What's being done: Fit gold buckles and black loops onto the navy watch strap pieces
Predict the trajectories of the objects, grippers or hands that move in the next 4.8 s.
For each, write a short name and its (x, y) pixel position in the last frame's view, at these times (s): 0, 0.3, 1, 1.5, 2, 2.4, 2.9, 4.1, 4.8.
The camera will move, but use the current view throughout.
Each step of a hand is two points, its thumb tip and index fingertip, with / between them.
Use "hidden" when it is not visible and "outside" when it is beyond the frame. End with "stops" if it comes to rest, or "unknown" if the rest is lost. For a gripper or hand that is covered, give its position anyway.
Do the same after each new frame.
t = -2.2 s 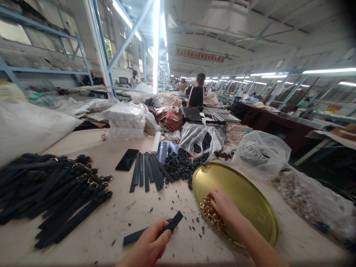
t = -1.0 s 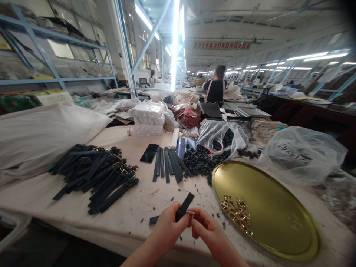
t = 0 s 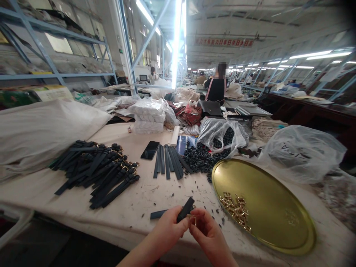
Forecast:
navy watch strap piece: (185, 211) (187, 215) (191, 224) (194, 223) (196, 222) (196, 223) (194, 228) (190, 209) (183, 211)
gold buckle: (192, 220) (196, 211) (196, 215) (199, 217) (191, 228) (190, 229) (189, 230) hidden hidden
left hand: (192, 219)/(192, 221) (186, 221)/(186, 230) (188, 228)/(189, 239) (191, 230)/(191, 239) (192, 228)/(189, 236) (190, 228)/(186, 238) (193, 233)/(191, 244) (190, 210)/(188, 214) (181, 212)/(181, 217)
right hand: (190, 225)/(191, 218) (198, 215)/(199, 213) (196, 217)/(191, 213) (199, 218)/(195, 214) (196, 225)/(194, 228) (191, 229)/(191, 224) (195, 229)/(193, 231) (210, 178)/(208, 181) (200, 191)/(198, 189)

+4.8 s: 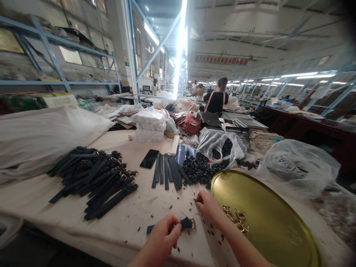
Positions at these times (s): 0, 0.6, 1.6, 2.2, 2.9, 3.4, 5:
navy watch strap piece: (182, 225) (181, 223) (187, 242) (182, 242) (188, 251) (189, 255) (188, 262)
gold buckle: hidden hidden (183, 236) (199, 237) hidden hidden hidden
small black loop: (196, 200) (189, 220) (190, 242) (187, 242) (189, 251) (190, 256) (189, 262)
left hand: (180, 226)/(179, 232) (182, 225)/(180, 233) (183, 241)/(183, 231) (185, 245)/(187, 248) (190, 254)/(191, 244) (190, 254)/(191, 242) (183, 265)/outside
right hand: (200, 203)/(197, 201) (192, 216)/(191, 222) (194, 233)/(188, 235) (190, 231)/(195, 242) (192, 244)/(193, 248) (191, 247)/(192, 251) (195, 262)/(192, 265)

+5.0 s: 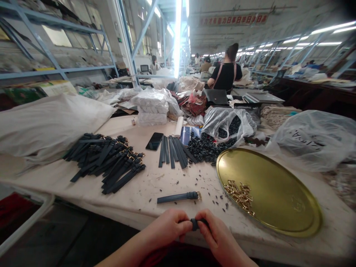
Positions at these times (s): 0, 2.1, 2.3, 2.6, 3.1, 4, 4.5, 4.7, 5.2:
navy watch strap piece: hidden hidden (166, 158) (162, 165) (160, 168) (185, 206) (188, 203) (192, 205) (198, 208)
small black loop: hidden hidden hidden hidden (200, 165) (200, 199) (201, 199) (203, 201) (202, 204)
left hand: (189, 226)/(187, 238) (173, 149)/(170, 147) (172, 152)/(168, 150) (170, 156)/(166, 155) (172, 156)/(169, 158) (190, 203)/(189, 202) (189, 204)/(185, 207) (191, 206)/(187, 209) (197, 215)/(199, 203)

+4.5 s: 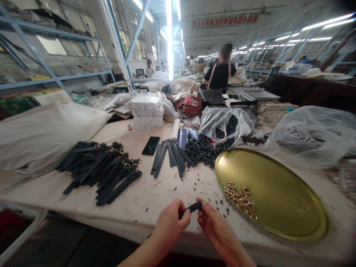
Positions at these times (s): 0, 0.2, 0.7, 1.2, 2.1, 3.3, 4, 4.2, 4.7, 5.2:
navy watch strap piece: (186, 212) (191, 214) (197, 218) (194, 206) (184, 198) (193, 218) (192, 217) (194, 216) (193, 224) (190, 206)
gold buckle: hidden hidden hidden hidden (191, 203) (191, 218) (190, 224) (190, 223) (188, 222) (186, 206)
left hand: (187, 212)/(183, 217) (189, 215)/(185, 219) (195, 226)/(198, 211) (194, 210)/(192, 215) (188, 205)/(187, 208) (192, 225)/(192, 230) (191, 221)/(190, 227) (193, 221)/(191, 227) (189, 227)/(188, 233) (191, 212)/(188, 208)
right hand: (202, 204)/(198, 200) (202, 207)/(201, 204) (198, 214)/(195, 213) (233, 184)/(230, 185) (193, 218)/(186, 194) (193, 217)/(192, 218) (195, 214)/(192, 221) (196, 213)/(195, 220) (192, 226)/(195, 229) (193, 202)/(194, 210)

